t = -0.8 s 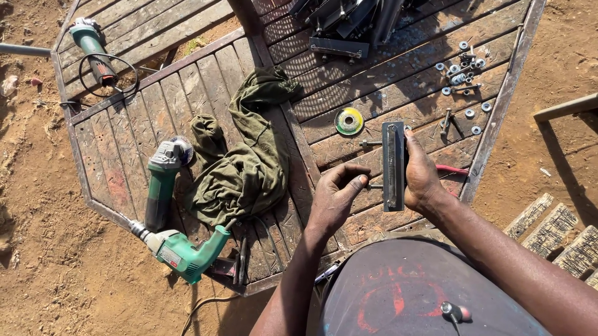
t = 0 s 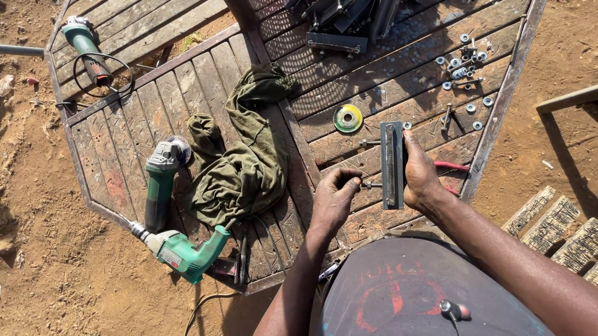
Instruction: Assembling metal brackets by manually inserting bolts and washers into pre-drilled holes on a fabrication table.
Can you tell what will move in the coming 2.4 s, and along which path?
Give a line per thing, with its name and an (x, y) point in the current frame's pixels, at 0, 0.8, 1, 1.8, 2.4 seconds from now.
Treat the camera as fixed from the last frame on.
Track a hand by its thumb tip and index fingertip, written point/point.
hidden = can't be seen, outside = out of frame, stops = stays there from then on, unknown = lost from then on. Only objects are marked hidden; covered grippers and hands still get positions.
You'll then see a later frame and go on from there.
dark metal bracket with bolts: (392, 166) (398, 155) (395, 160) (387, 184) hidden
left hand: (359, 179)/(361, 172) (340, 186)/(341, 182) (334, 192)/(334, 188) (334, 199)/(333, 193) (330, 197)/(332, 195)
right hand: (404, 133)/(394, 144) (412, 124)/(399, 132) (411, 129)/(396, 136) (389, 159)/(385, 168) outside

